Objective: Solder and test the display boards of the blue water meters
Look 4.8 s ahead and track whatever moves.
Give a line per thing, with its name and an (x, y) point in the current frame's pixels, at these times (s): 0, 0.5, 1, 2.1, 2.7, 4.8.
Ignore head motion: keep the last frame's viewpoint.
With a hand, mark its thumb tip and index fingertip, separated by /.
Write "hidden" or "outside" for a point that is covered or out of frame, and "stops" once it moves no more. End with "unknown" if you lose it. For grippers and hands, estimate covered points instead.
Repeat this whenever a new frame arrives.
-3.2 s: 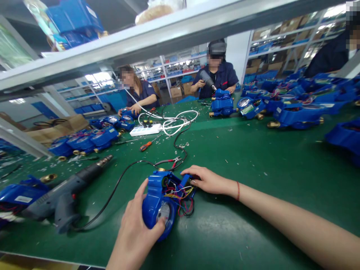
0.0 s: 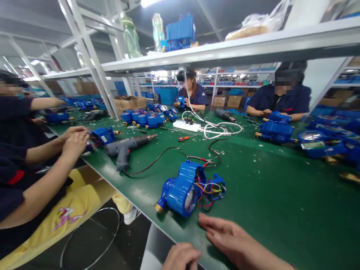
small pale yellow patch: hidden hidden hidden (105, 222) (109, 235) (215, 231)
right hand: (218, 238)/(204, 221) (198, 224)/(194, 197) (97, 187)/(76, 194) (117, 163)/(94, 163) (130, 168)/(110, 168) (250, 178)/(249, 181)

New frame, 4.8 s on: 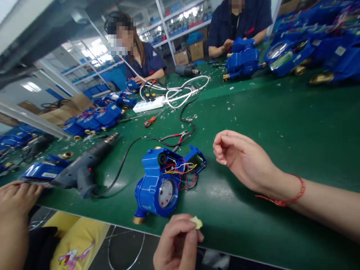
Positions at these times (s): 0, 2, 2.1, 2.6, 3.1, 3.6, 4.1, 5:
LCD display board in blue holder with wires: (195, 160) (194, 160) (195, 158) (201, 161) stops
right hand: (220, 138)/(219, 143) (197, 162)/(188, 154) (197, 159)/(193, 156) (197, 152)/(200, 152) (198, 152)/(202, 153) (199, 152)/(202, 152) stops

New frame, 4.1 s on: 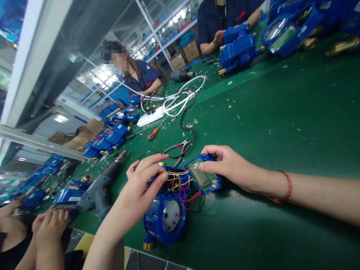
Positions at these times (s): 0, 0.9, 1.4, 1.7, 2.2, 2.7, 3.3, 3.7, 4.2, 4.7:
left hand: (165, 174)/(168, 179) (168, 163)/(169, 168) (160, 157)/(160, 165) (154, 162)/(170, 158) (193, 190)/(191, 182) (178, 176)/(179, 183) (165, 168)/(163, 162) (165, 180)/(163, 177) (163, 171)/(159, 168) (180, 180)/(181, 190)
right hand: (197, 167)/(203, 166) (196, 167)/(201, 165) (198, 168)/(203, 166) (199, 169)/(204, 167) (202, 171)/(207, 166) stops

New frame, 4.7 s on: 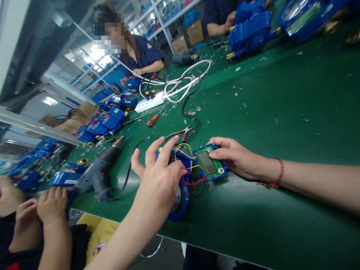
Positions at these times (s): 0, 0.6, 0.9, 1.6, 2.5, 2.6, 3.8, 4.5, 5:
left hand: (183, 165)/(184, 174) (204, 191)/(199, 180) (189, 202)/(194, 200) (167, 207)/(176, 199) (182, 217)/(191, 203) (176, 214)/(187, 201) (202, 217)/(198, 207) (185, 188)/(194, 178) (197, 180)/(196, 176)

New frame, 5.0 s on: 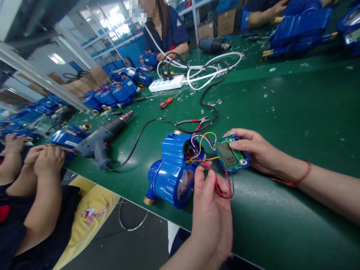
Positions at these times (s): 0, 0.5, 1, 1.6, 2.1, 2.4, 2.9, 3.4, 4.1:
left hand: (210, 171)/(210, 167) (210, 172)/(207, 164) (212, 179)/(199, 165) (210, 181)/(209, 176) (206, 175)/(208, 167) (202, 167)/(206, 165) (202, 170)/(201, 170) (197, 168)/(202, 166) (203, 172)/(207, 173)

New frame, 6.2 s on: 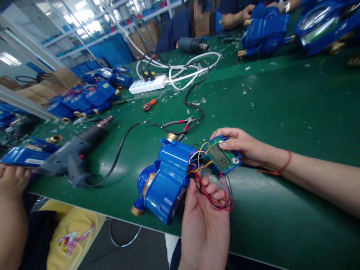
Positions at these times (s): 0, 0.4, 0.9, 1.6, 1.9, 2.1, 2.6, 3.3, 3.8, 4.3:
LCD display board in blue holder with wires: (223, 154) (222, 155) (220, 156) (204, 151) stops
left hand: (194, 181)/(200, 175) (198, 178)/(201, 176) (198, 183)/(195, 180) (207, 179)/(205, 181) (209, 178)/(207, 180) (209, 177)/(208, 177) unknown
right hand: (217, 148)/(215, 143) (217, 148)/(215, 143) (217, 148)/(214, 143) (212, 194)/(212, 183) (215, 170)/(219, 179) (209, 173)/(210, 182) (204, 173)/(207, 181) (198, 164)/(195, 165) (193, 160)/(187, 158) (187, 156)/(191, 164)

